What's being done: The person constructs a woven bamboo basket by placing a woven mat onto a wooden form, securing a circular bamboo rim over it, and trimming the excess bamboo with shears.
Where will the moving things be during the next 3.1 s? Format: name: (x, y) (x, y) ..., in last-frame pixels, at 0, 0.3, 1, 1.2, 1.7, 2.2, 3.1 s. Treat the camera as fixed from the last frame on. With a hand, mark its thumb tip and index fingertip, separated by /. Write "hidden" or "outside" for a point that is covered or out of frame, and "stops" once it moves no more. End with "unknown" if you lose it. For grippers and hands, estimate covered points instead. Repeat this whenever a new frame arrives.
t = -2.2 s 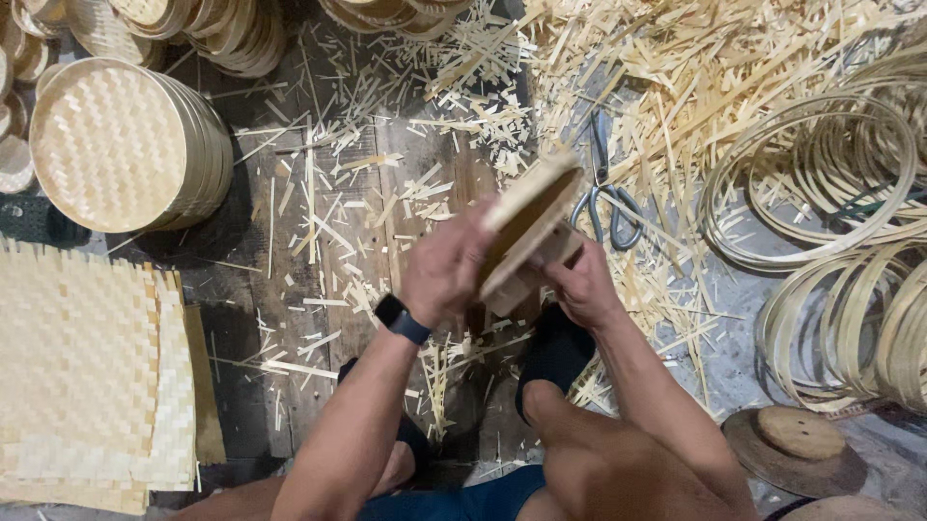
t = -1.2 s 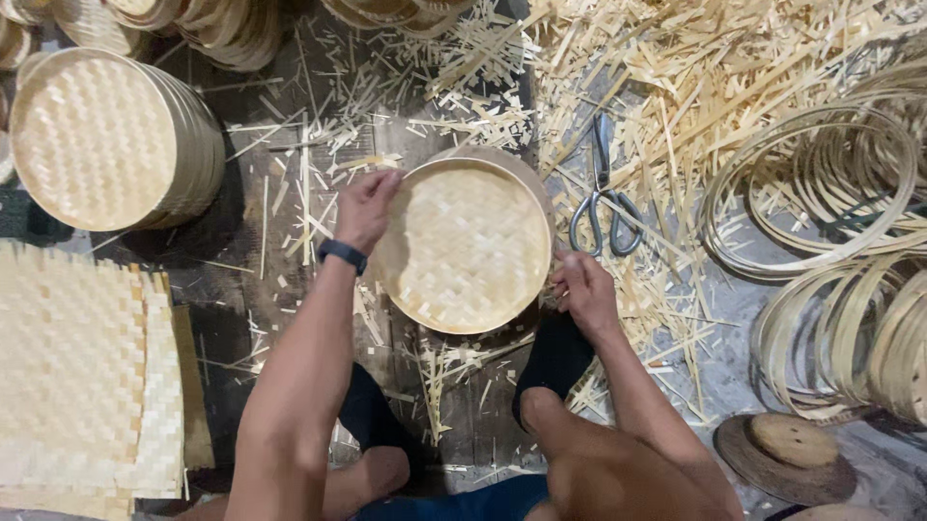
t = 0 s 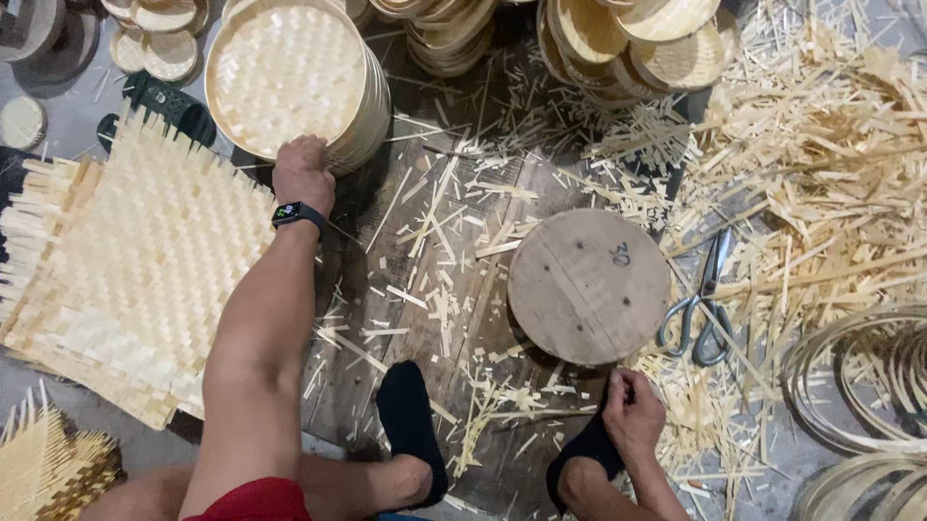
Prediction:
pale woven bamboo mat: hidden hidden hidden (144, 240) (563, 338) (624, 320) (630, 304)
square woven bamboo mat: (152, 260) (152, 260) (142, 251) (127, 263) (215, 204) (282, 206) (282, 206)
left hand: (321, 168)/(324, 141) (319, 165)/(328, 144) (262, 260)/(239, 247) (170, 243)/(172, 245) (565, 380)/(572, 361) (520, 280)/(499, 260) (564, 369)/(539, 371)
right hand: (614, 377)/(619, 374) (611, 370)/(617, 368) (602, 378)/(606, 375) (603, 378)/(606, 376) (644, 374)/(621, 370) (681, 347)/(680, 354) (676, 341)/(681, 337)

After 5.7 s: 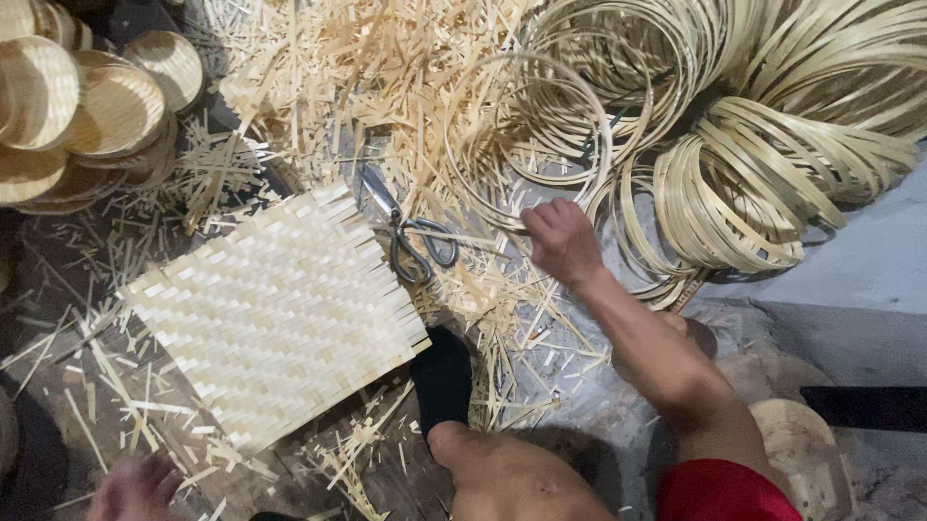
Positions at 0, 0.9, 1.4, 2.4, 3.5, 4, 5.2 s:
circular bamboo rim: (529, 142) (291, 326) (312, 344) (300, 325) (316, 317) stops
right hand: (528, 224)/(525, 226) (341, 223)/(361, 257) (339, 244)/(361, 278) (377, 249)/(382, 283) (375, 280)/(377, 269) (375, 273)/(378, 263) (320, 411)/(285, 371)

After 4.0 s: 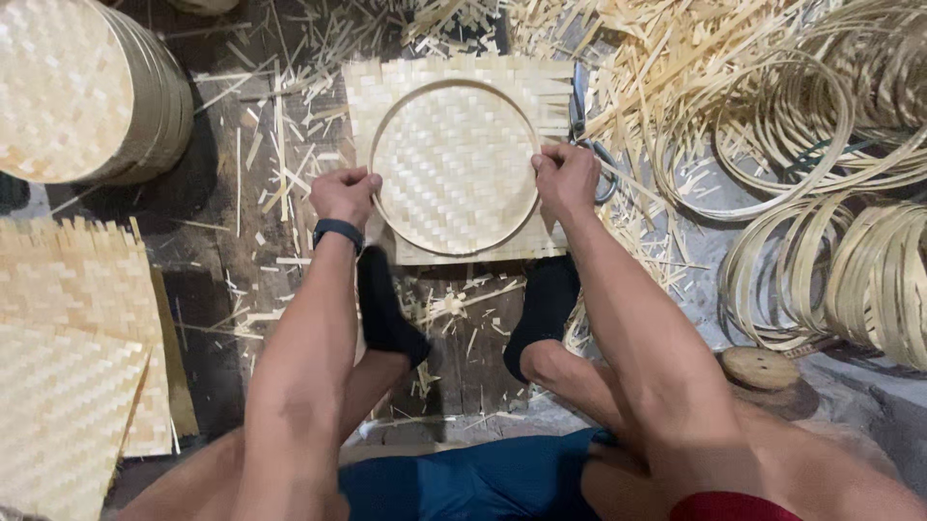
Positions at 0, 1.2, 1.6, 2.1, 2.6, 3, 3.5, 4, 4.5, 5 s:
circular bamboo rim: (455, 168) (459, 163) (456, 162) (462, 168) (463, 175) (455, 182) (450, 169) (448, 166) (462, 186) (450, 180)
left hand: (377, 179)/(364, 175) (439, 85)/(437, 68) (444, 76)/(444, 70) (451, 78)/(438, 101) (427, 82)/(419, 107) (393, 91)/(392, 112) (313, 173)/(319, 187) (356, 153)/(356, 154) (376, 154)/(380, 157) (494, 200)/(414, 136)
right hand: (538, 159)/(545, 151) (421, 254)/(415, 200) (446, 168)/(452, 145) (487, 75)/(492, 81) (511, 90)/(506, 116) (517, 100)/(513, 124) (648, 136)/(667, 164) (531, 156)/(536, 166) (562, 171)/(550, 182) (568, 194)/(587, 177)

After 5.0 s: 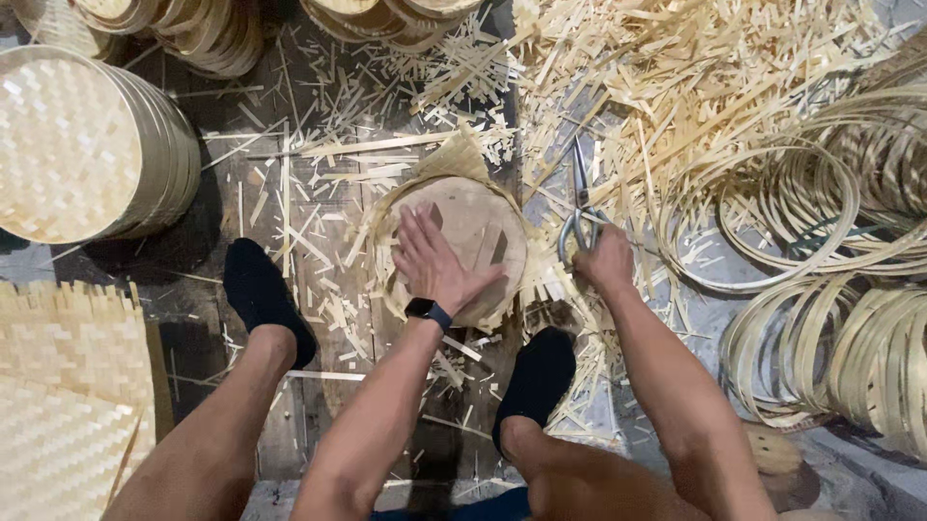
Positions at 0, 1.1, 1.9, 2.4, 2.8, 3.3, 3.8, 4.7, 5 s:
round wooden form: (455, 246) (457, 266) (461, 278) (462, 285) (457, 285) (451, 282) (447, 284) (438, 272) (438, 271)
pale woven bamboo mat: (455, 240) (457, 261) (462, 278) (460, 286) (455, 285) (450, 282) (445, 283) (435, 270) (438, 268)
circular bamboo rim: (455, 249) (457, 267) (462, 278) (461, 285) (456, 285) (452, 282) (448, 284) (438, 272) (438, 271)
metal shears: (584, 210) (549, 241) (548, 239) (530, 238) (526, 239) (522, 241) (526, 240) (524, 230) (519, 231)
left hand: (499, 267)/(418, 204) (502, 288)/(433, 219) (500, 285)/(469, 224) (494, 263)/(492, 247) (507, 281)/(499, 267) (496, 275)/(444, 244) (494, 293)/(458, 243) (469, 312)/(476, 261) (458, 316)/(483, 273)
right hand: (577, 253)/(598, 235) (561, 262)/(585, 246) (557, 254)/(585, 238) (552, 251)/(573, 246) (550, 257)/(574, 248) (546, 250)/(569, 243) (541, 255)/(565, 244) (535, 243)/(557, 235) (531, 236)/(559, 232)

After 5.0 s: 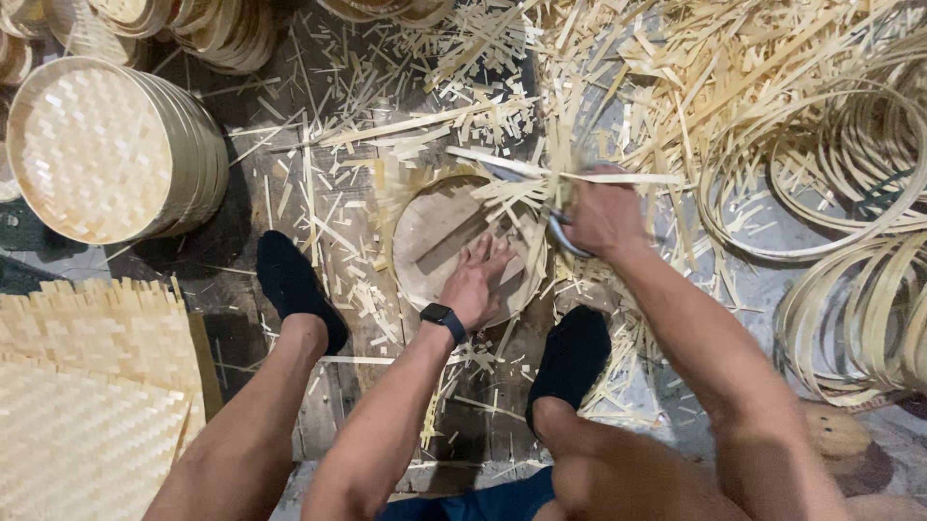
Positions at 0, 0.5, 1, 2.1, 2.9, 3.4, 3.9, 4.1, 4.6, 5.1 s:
round wooden form: (466, 250) (465, 251) (469, 251) (473, 254) (472, 259) (488, 273) (489, 273) (481, 273) (477, 267) (479, 257)
circular bamboo rim: (466, 250) (465, 251) (469, 251) (473, 254) (470, 259) (483, 276) (484, 276) (477, 273) (479, 262) (480, 251)
metal shears: (550, 205) (552, 211) (545, 202) (551, 200) (667, 174) (657, 176) stops
left hand: (488, 295)/(512, 251) (483, 297)/(509, 276) (507, 214)/(435, 219) (520, 278)/(482, 215) (500, 254)/(482, 213) (496, 194)/(481, 198) (461, 188)/(455, 189) (415, 243)/(406, 247) (407, 249)/(413, 249) (433, 295)/(438, 290)
right hand: (563, 210)/(595, 205) (571, 218)/(590, 197) (569, 221)/(595, 202) (600, 211)/(600, 202) (643, 199)/(689, 193) (546, 249)/(551, 247) (546, 253)/(556, 251) (547, 266)/(548, 267) (554, 265)/(550, 266) (543, 275)/(543, 282)

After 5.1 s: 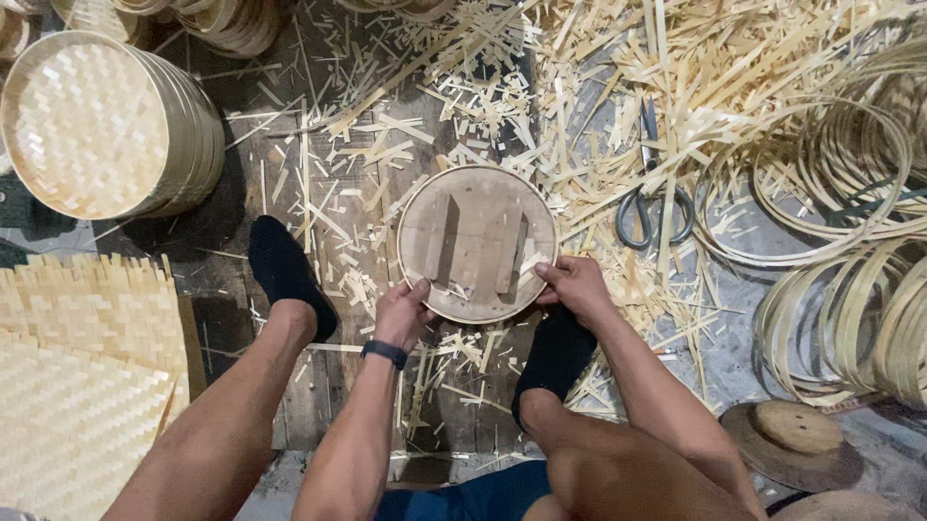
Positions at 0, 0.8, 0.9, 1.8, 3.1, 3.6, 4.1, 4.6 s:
round wooden form: (477, 243) (508, 225) (512, 226) (514, 231) (461, 204) stops
pale woven bamboo mat: hidden (500, 204) (503, 205) (375, 193) (435, 190) (29, 106) (45, 115) (34, 128)
circular bamboo rim: (477, 243) (503, 213) (508, 215) (375, 193) (435, 190) (29, 106) (45, 115) (34, 128)
left hand: (427, 285)/(433, 282) (430, 264)/(433, 234) (456, 261)/(448, 220) (250, 152)/(281, 163) (388, 276)/(405, 260) (118, 201)/(110, 165) (130, 204)/(122, 170) (168, 318)/(21, 306)
right hand: (539, 268)/(537, 276) (526, 239)/(516, 227) (519, 237)/(513, 223) (542, 259)/(525, 228) (546, 269)/(535, 278) (547, 258)/(535, 267) (547, 254)/(537, 267) (540, 253)/(530, 259)

